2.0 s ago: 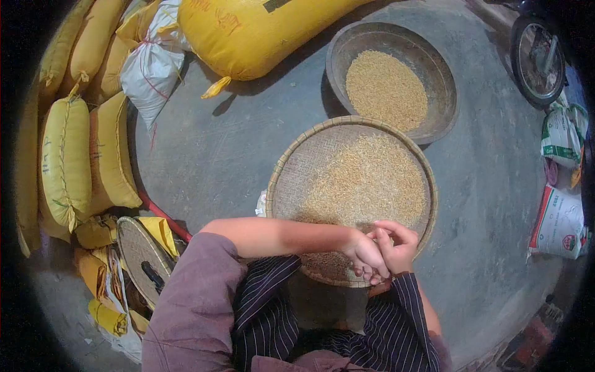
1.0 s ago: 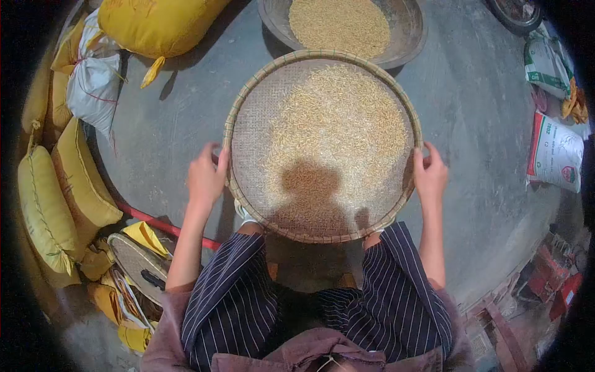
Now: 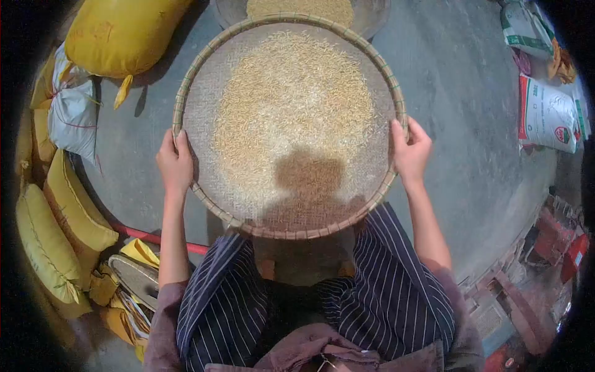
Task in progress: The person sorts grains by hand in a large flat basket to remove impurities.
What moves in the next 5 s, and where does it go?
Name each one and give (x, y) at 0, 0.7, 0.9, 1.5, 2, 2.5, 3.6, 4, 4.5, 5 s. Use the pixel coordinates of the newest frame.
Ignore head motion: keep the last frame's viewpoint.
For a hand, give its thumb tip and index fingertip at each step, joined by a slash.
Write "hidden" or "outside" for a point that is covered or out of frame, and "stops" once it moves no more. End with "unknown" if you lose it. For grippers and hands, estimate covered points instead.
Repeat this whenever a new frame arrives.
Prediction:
round woven bamboo tray of grain: (290, 126) (293, 138) stops
left hand: (180, 133)/(181, 134) (198, 133)/(194, 131) (200, 132)/(195, 128) (276, 151)/(282, 143) (318, 137)/(340, 148) (308, 141)/(331, 155) (295, 119)/(333, 136) (301, 127)/(336, 148) (302, 128)/(334, 149) (304, 126)/(333, 141)
right hand: (393, 120)/(395, 117) (346, 157)/(352, 144) (342, 150)/(345, 139) (344, 149)/(343, 144) (335, 160)/(332, 147) (346, 128)/(348, 113) (368, 120)/(368, 106) (352, 108)/(354, 95) (350, 104)/(350, 101) (341, 139)/(336, 130)

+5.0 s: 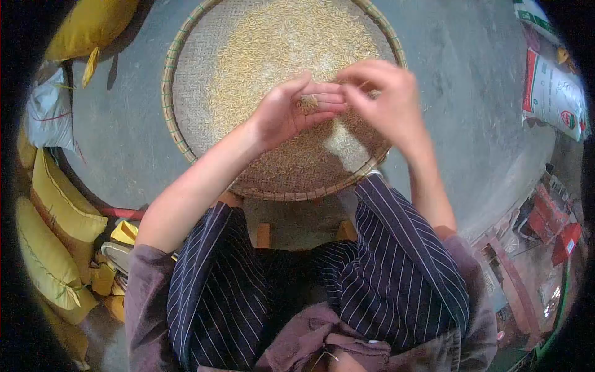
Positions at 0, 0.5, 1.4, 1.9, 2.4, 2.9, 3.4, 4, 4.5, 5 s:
small handful of unhusked grains: (308, 102) (298, 111) (308, 101) (307, 108) (306, 116) (304, 123) hidden hidden hidden hidden
left hand: (301, 68)/(338, 87) (303, 84)/(323, 102) (308, 74)/(344, 90) (312, 93)/(311, 124) (323, 112)/(305, 141) (308, 92)/(336, 111) (298, 80)/(316, 93) outside (245, 69)/(246, 34) (244, 59)/(245, 48)
right hand: (350, 84)/(343, 72) (359, 84)/(370, 73) (334, 104)/(331, 90) (388, 75)/(390, 61) (374, 68)/(377, 62) (379, 72)/(379, 65) (340, 94)/(337, 83) (347, 94)/(345, 86) (350, 98)/(350, 91) (346, 98)/(346, 91)

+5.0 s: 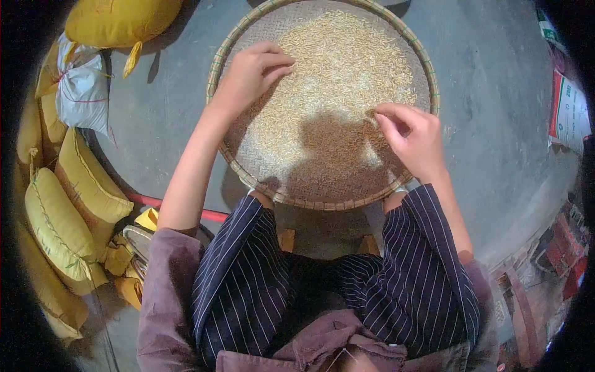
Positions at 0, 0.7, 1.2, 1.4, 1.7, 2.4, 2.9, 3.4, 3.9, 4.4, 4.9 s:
left hand: (288, 72)/(289, 61) (291, 71)/(290, 61) (314, 98)/(312, 90) (344, 146)/(351, 137) (305, 112)/(304, 101) (277, 54)/(275, 46) (296, 33)/(293, 27) (279, 64)/(278, 52) (284, 62)/(282, 52) (279, 62)/(276, 56) (338, 165)/(339, 160)
right hand: (381, 118)/(381, 111) (379, 117)/(379, 109) (360, 97)/(346, 105) (344, 104)/(323, 122) (349, 111)/(327, 141) (352, 109)/(329, 138) (353, 110)/(330, 138) (357, 107)/(331, 136) (355, 107)/(330, 136) (356, 107)/(330, 135) (337, 123)/(315, 142)

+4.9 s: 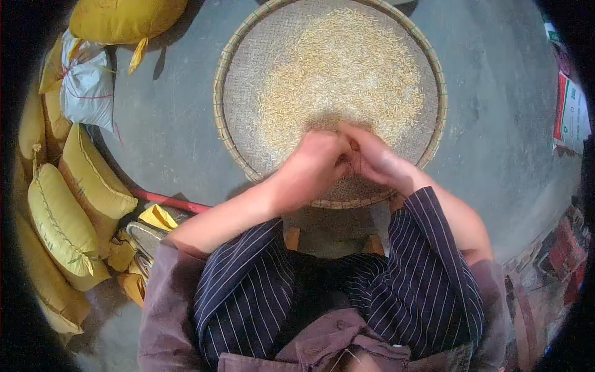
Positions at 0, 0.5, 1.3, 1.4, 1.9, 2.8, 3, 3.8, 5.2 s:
left hand: (346, 163)/(347, 158) (329, 165)/(359, 137) (285, 72)/(284, 62) (284, 71)/(284, 63) (284, 70)/(282, 64) (321, 102)/(326, 88) (311, 71)/(309, 49) (314, 87)/(318, 79) (309, 76)/(309, 65)
right hand: (345, 121)/(323, 140) (347, 122)/(327, 134) (345, 120)/(328, 144) (345, 120)/(328, 144) (343, 122)/(328, 145) (340, 129)/(327, 152) (341, 127)/(328, 151) (341, 124)/(326, 147) (336, 133)/(328, 158)

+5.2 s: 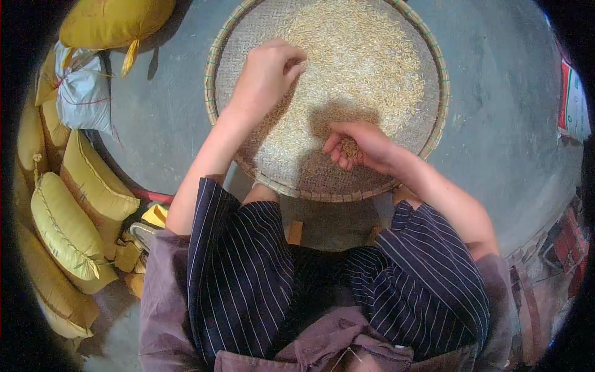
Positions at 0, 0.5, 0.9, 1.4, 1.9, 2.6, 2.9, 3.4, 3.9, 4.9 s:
left hand: (301, 66)/(301, 55) (296, 62)/(297, 57) (298, 69)/(300, 58) (297, 66)/(299, 58) (325, 111)/(329, 103) (270, 115)/(249, 87) (276, 106)/(262, 84) (266, 104)/(265, 89) (263, 102)/(259, 88) (261, 97)/(261, 94)
right hand: (332, 124)/(326, 151) (333, 124)/(326, 151) (333, 123)/(324, 149) (333, 122)/(323, 149) (334, 117)/(319, 139) (332, 124)/(323, 149) stops

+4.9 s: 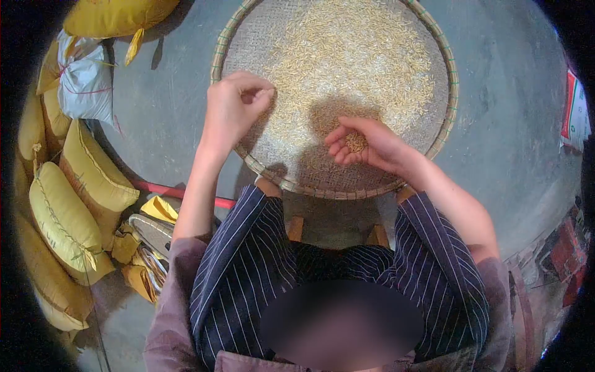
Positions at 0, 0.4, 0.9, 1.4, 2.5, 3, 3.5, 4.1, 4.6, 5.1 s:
handful of unhusked grains: (355, 142) (354, 144) (354, 145) (354, 144) (354, 144) (354, 144) (352, 143) (354, 77) outside hidden
left hand: (269, 90)/(269, 86) (346, 158)/(352, 149) (280, 94)/(263, 74) (276, 85)/(272, 77) (299, 66)/(296, 57) (300, 67)/(301, 58) (314, 105)/(320, 96) (342, 145)/(352, 133) (254, 70)/(257, 37) (222, 72)/(203, 61)
right hand: (342, 117)/(327, 142) (336, 123)/(319, 134) (339, 120)/(329, 147) (338, 121)/(329, 147) (338, 121)/(329, 148) (338, 120)/(329, 147) (339, 118)/(325, 143) (339, 120)/(324, 134) outside outside

